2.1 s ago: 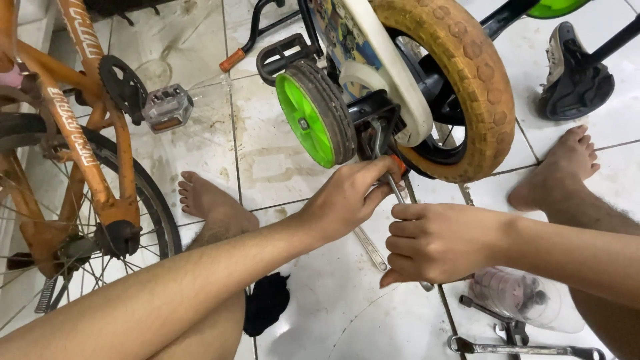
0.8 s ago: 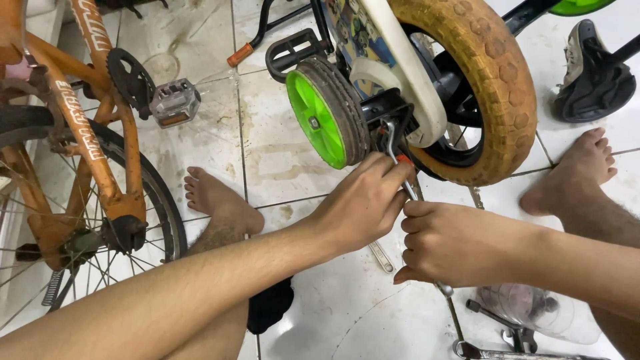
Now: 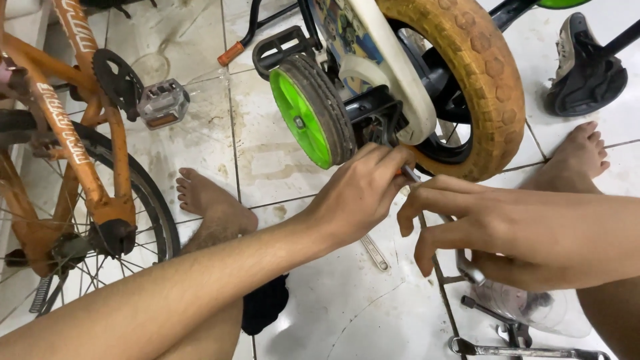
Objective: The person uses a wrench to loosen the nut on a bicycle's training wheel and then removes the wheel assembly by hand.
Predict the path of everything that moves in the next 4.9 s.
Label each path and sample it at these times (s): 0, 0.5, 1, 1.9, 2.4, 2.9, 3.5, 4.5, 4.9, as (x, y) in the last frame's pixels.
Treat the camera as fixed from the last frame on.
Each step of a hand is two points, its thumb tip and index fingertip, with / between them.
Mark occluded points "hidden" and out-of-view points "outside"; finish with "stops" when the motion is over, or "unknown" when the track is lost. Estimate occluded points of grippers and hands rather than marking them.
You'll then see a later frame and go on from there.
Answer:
silver offset ring wrench: (432, 200) (443, 207) (450, 197) (438, 128) (411, 176) (457, 201) (424, 216) (426, 217) (432, 221)
left hand: (399, 176)/(410, 159) (395, 183)/(404, 135) (379, 125)/(371, 35) (367, 141)/(335, 64) (374, 142)/(335, 64) (366, 145)/(338, 71) (365, 144)/(338, 70) (369, 149)/(343, 71) (399, 236)/(401, 228)
right hand: (501, 249)/(433, 268) (425, 262)/(454, 236) (419, 230)/(457, 228) (430, 52)/(436, 144) (382, 141)/(409, 186) (485, 203)/(464, 228) (391, 252)/(421, 237) (398, 259)/(429, 241) (403, 259)/(422, 241)

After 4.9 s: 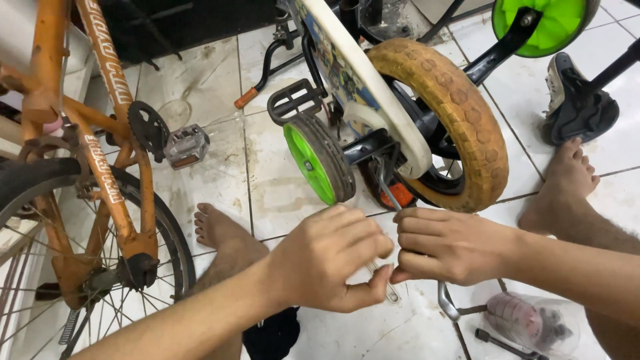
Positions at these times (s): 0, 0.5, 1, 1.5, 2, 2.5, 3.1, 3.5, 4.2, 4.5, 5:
silver offset ring wrench: (416, 240) (414, 232) (417, 232) (420, 234) (425, 236) (418, 236) (429, 235) (431, 244) (422, 235) (424, 218) (387, 155)
left hand: (384, 253)/(384, 246) (373, 182)/(374, 177) (383, 175)/(379, 163) (385, 179)/(387, 160) (387, 180)/(389, 157) (386, 182)/(388, 161) (398, 192)/(369, 159) (278, 106)/(279, 66) (351, 167)/(344, 140) (353, 173)/(343, 146) (357, 173)/(344, 144)
right hand: (392, 274)/(408, 258) (388, 260)/(405, 251) (393, 258)/(415, 259) (389, 262)/(422, 261) (395, 259)/(432, 262) (392, 267)/(426, 265) (400, 274)/(430, 262) (400, 281)/(428, 266) (399, 270)/(432, 261) (393, 213)/(416, 230) (365, 102)/(371, 153)

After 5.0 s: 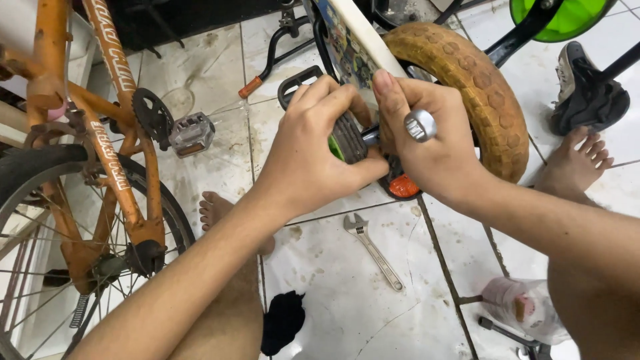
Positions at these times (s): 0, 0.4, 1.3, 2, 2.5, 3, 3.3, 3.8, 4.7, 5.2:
silver offset ring wrench: (408, 138) (462, 195) (433, 216) (442, 198) (417, 167) (430, 191) (470, 171) (480, 168) (437, 221) (450, 215)
left hand: (376, 158)/(363, 128) (371, 153)/(359, 130) (369, 151)/(358, 123) (368, 155)/(354, 130) (368, 156)/(351, 128) (368, 148)/(346, 129) (369, 145)/(348, 133) (371, 146)/(349, 130) (376, 147)/(354, 130) (377, 148)/(352, 132)
right hand: (386, 83)/(391, 136) (481, 186)/(454, 206) (418, 235)/(429, 228) (421, 186)/(428, 193) (396, 127)/(407, 152) (411, 182)/(413, 191) (515, 134)/(477, 159) (516, 137)/(478, 143) (414, 241)/(435, 236) (437, 215)/(446, 222)

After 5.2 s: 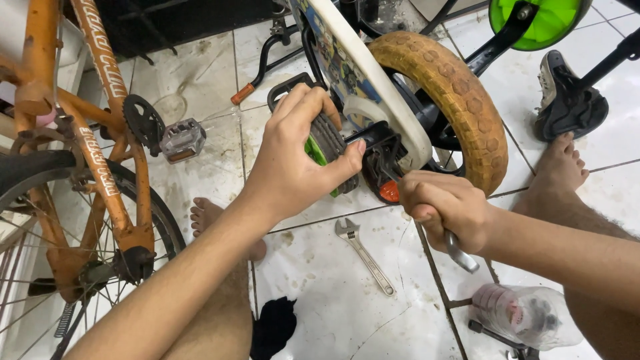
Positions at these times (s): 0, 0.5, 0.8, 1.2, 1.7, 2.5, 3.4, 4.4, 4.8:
silver offset ring wrench: (427, 213) (431, 203) (442, 185) (424, 212) (435, 209) (404, 146) (415, 230) (425, 121) (430, 173)
right hand: (414, 213)/(425, 220) (425, 190)/(419, 201) (454, 162)/(444, 175) (408, 217)/(420, 221) (421, 198)/(428, 210) (381, 101)/(390, 142) (413, 270)/(418, 247) (423, 55)/(420, 94) (438, 154)/(424, 161)

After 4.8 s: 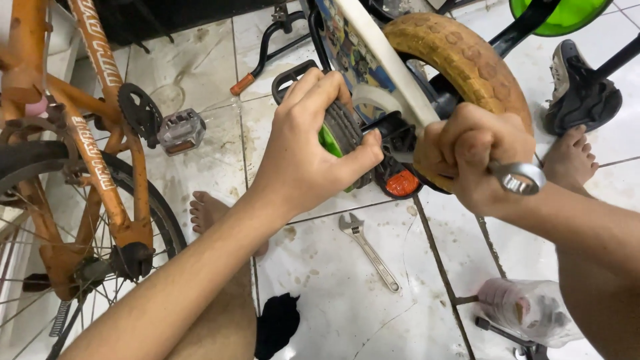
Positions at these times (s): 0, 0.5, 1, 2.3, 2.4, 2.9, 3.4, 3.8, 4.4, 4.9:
silver offset ring wrench: (462, 164) (458, 203) (446, 193) (398, 225) (400, 233) (433, 217) (446, 177) (445, 159) (451, 213) (441, 137)
right hand: (476, 143)/(452, 151) (464, 215)/(456, 208) (446, 172)/(442, 179) (362, 249)/(385, 240) (376, 271)/(395, 252) (423, 240)/(438, 237) (424, 147)/(427, 179) (425, 124)/(423, 153) (436, 235)/(448, 230) (427, 102)/(427, 131)

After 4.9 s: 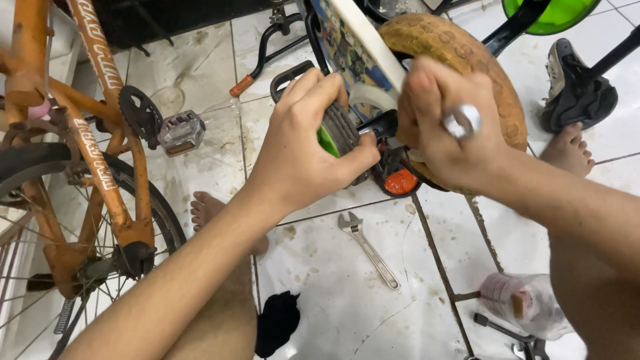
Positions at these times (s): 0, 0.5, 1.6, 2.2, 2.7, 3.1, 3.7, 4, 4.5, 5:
silver offset ring wrench: (432, 132) (410, 176) (428, 228) (438, 214) (405, 130) (441, 184) (445, 201) (440, 207) (408, 128) (467, 183)
left hand: (365, 139)/(341, 123) (367, 130)/(335, 120) (365, 126)/(337, 117) (367, 125)/(339, 115) (366, 141)/(343, 122) (369, 140)/(348, 123) (368, 144)/(347, 123) (369, 143)/(348, 124) (370, 154)/(352, 123) (368, 142)/(346, 124)
right hand: (418, 97)/(418, 126) (385, 170)/(404, 178) (420, 283)/(431, 252) (418, 219)/(433, 224) (372, 71)/(376, 114) (437, 157)/(415, 185) (448, 206)/(446, 213) (428, 201)/(435, 219) (383, 71)/(390, 130) (496, 157)/(452, 187)

